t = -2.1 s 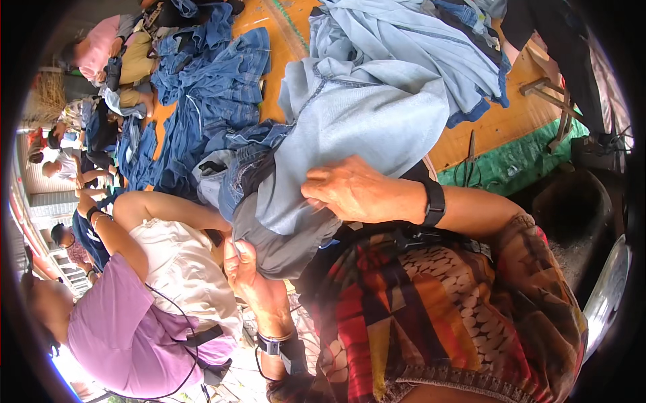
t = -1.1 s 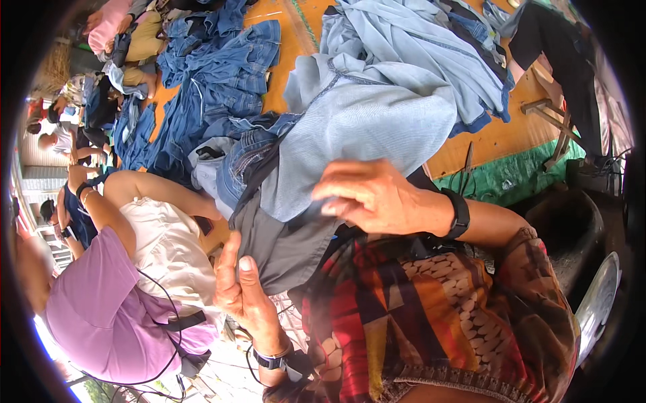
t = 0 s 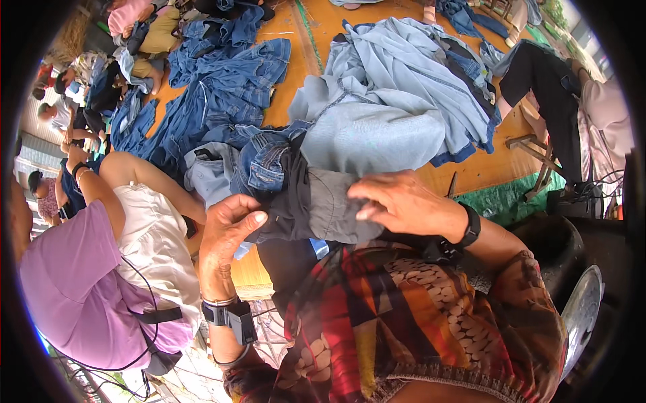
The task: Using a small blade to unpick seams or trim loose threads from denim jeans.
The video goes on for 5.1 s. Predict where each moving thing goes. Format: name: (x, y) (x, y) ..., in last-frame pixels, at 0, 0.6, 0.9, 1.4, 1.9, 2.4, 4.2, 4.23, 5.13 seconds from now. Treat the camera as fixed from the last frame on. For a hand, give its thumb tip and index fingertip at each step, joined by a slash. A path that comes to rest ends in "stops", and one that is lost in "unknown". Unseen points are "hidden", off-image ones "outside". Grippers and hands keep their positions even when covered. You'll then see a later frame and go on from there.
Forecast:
light blue inside-out jeans with black waistband: (318, 171) (285, 168) (279, 159) (316, 125) (329, 74) (320, 158) (322, 156) (323, 156) (319, 162)
small red-handled thread snips: hidden hidden hidden hidden outside hidden hidden hidden (369, 117)
left hand: (261, 208)/(255, 202) (180, 204)/(167, 206) (158, 185)/(147, 183) (270, 204)/(225, 166) (165, 150)/(164, 131) (254, 216)/(255, 204) (294, 188)/(293, 175) (291, 191)/(292, 179) (288, 196)/(291, 196)
right hand: (371, 210)/(364, 194) (325, 184)/(343, 168) (334, 200)/(323, 160) (346, 91)/(340, 83) outside (379, 115)/(378, 108) (349, 165)/(341, 158) (349, 169)/(342, 162) (341, 131)/(338, 136)

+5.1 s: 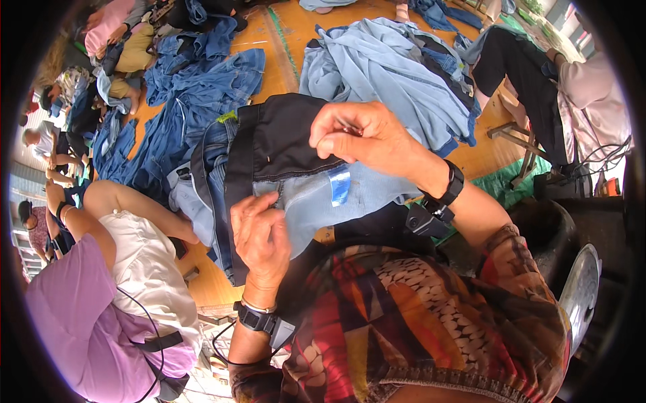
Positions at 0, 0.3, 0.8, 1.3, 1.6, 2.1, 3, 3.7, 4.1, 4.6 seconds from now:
light blue inside-out jeans with black waistband: (303, 176) (301, 175) (301, 171) (326, 163) (339, 183) (340, 192) (320, 164) (313, 187) (313, 187) (350, 170)
small red-handled thread snips: (350, 128) (322, 153) (314, 163) (380, 129) (382, 136) (344, 141) (345, 184) (396, 155) (414, 196) (428, 167)
left hand: (275, 213)/(278, 214) (290, 196)/(284, 188) (289, 205)/(288, 198) (323, 179)/(322, 159) (333, 165)/(336, 162) (338, 179)/(340, 180) (330, 172)/(334, 181) (212, 298)/(213, 300) (261, 271)/(235, 255) (309, 212)/(310, 190)
right hand: (323, 145)/(321, 150) (310, 169)/(298, 162) (301, 180)/(303, 177) (349, 134)/(357, 145) (354, 144)/(360, 154) (322, 158)/(327, 150) (359, 183)/(359, 174) (372, 191)/(367, 146) (385, 212)/(380, 175) (408, 172)/(409, 151)

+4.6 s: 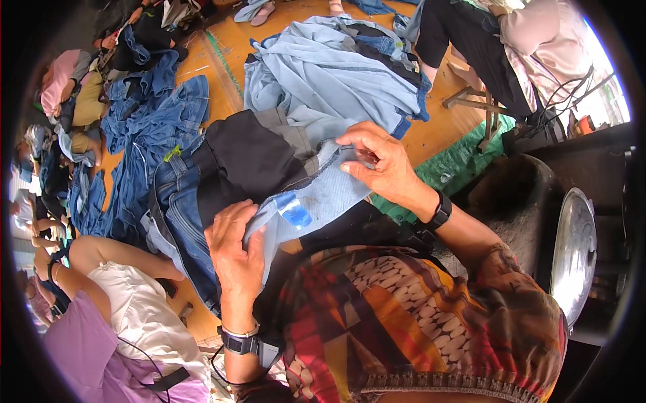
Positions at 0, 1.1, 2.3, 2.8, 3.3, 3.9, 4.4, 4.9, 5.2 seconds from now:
light blue inside-out jeans with black waistband: (283, 181) (241, 187) (245, 192) (248, 209) (249, 209) (256, 187) (266, 188) (251, 195) (243, 191)
small red-handled thread snips: (367, 156) (292, 147) (285, 119) (263, 186) (273, 158) (387, 182) (369, 161) (301, 129) (306, 106)
left hand: (259, 230)/(253, 209) (211, 187)/(201, 166) (226, 202)/(209, 179) (233, 206)/(215, 186) (236, 210)/(216, 190) (227, 211)/(204, 192) (219, 200)/(204, 185) (195, 172)/(206, 163) (171, 208)/(164, 191)
right hand: (348, 167)/(342, 146) (274, 157)/(273, 144) (260, 121)/(265, 130) (250, 185)/(240, 183) (254, 179)/(252, 174) (390, 191)/(390, 186) (352, 170)/(347, 165) (278, 144)/(286, 150) (283, 118)/(288, 127)

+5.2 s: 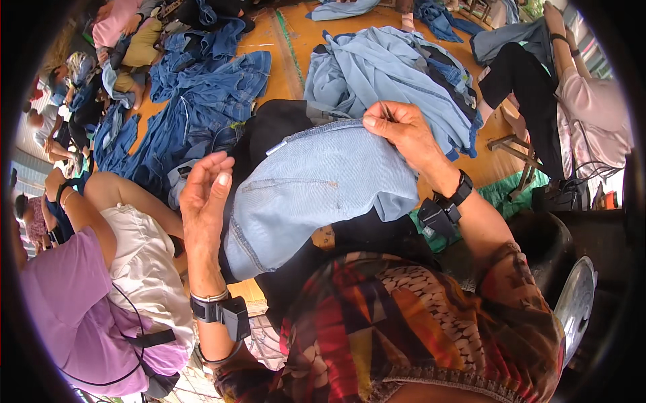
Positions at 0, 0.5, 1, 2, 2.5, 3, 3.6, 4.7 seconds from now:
light blue inside-out jeans with black waistband: (308, 176) (297, 181) (290, 185) (276, 213) (267, 210) (287, 189) (303, 187) (318, 182)
small red-handled thread snips: (388, 114) (372, 95) (349, 93) (264, 183) (256, 188) (296, 128) (371, 181) (440, 205)
left hand: (225, 171)/(219, 152) (252, 210)/(242, 187) (243, 193)/(247, 189) (246, 197)/(249, 193) (243, 198)/(248, 192) (235, 199)/(234, 193) (318, 221)/(354, 215) (320, 225)/(332, 218)
right hand: (364, 118)/(365, 128) (347, 101)/(351, 108) (324, 99)/(325, 94) (260, 199)/(252, 177) (265, 195)/(258, 182) (296, 143)/(291, 125) (356, 185)/(348, 177) (433, 217)/(439, 211)

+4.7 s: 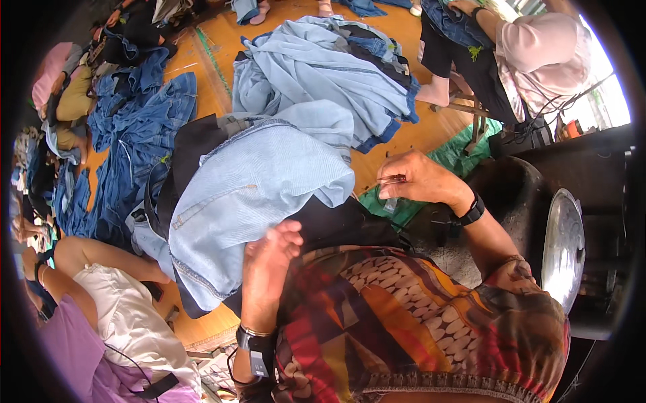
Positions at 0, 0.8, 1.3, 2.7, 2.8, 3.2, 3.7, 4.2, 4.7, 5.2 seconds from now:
light blue inside-out jeans with black waistband: (257, 186) (237, 200) (179, 115) (225, 193) (225, 196) (234, 198) (245, 192) (241, 189) (237, 184) (234, 190)
small red-handled thread snips: (393, 179) (373, 134) outside (259, 253) (265, 254) (267, 252) (268, 259) (269, 238) (254, 217) (204, 217)
left hand: (269, 229)/(281, 219) (207, 301)/(196, 292) (50, 227)/(50, 217) (183, 270)/(151, 236) (196, 269)/(164, 240) (174, 265)/(134, 243) (225, 222)/(207, 217) (200, 217)/(198, 219) (192, 224)/(197, 225) (182, 224)/(188, 220)
right hand: (387, 193)/(392, 186) (354, 142)/(356, 136) outside (260, 266)/(230, 254) (265, 262)/(233, 255) (267, 265)/(240, 256) (269, 267)/(244, 259) (263, 252)/(244, 245) (255, 240)/(235, 215) (213, 217)/(205, 208)

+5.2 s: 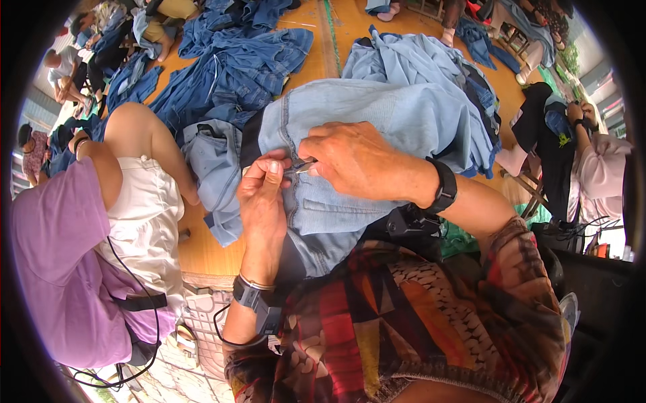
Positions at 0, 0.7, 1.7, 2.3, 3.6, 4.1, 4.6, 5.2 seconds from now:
light blue inside-out jeans with black waistband: (348, 156) (341, 188) (347, 169) (350, 151) (342, 169) (346, 145) (349, 148) (363, 159)
small red-handled thread snips: (306, 166) (293, 171) (323, 128) (322, 99) (338, 144) (337, 182) (336, 195) (404, 228)
left hand: (274, 162)/(280, 161) (275, 165)/(282, 164) (256, 205)/(244, 188) (302, 136)/(301, 140) (217, 184)/(226, 200) (249, 199)/(247, 191) (286, 181)/(288, 169) (251, 169)/(253, 167)
right hand: (315, 170)/(312, 158) (307, 167)/(317, 162) (303, 150)/(311, 153) (310, 111)/(308, 102) (334, 161)/(332, 146) (340, 184)/(331, 174) (341, 195)/(337, 190) (397, 218)/(396, 209)

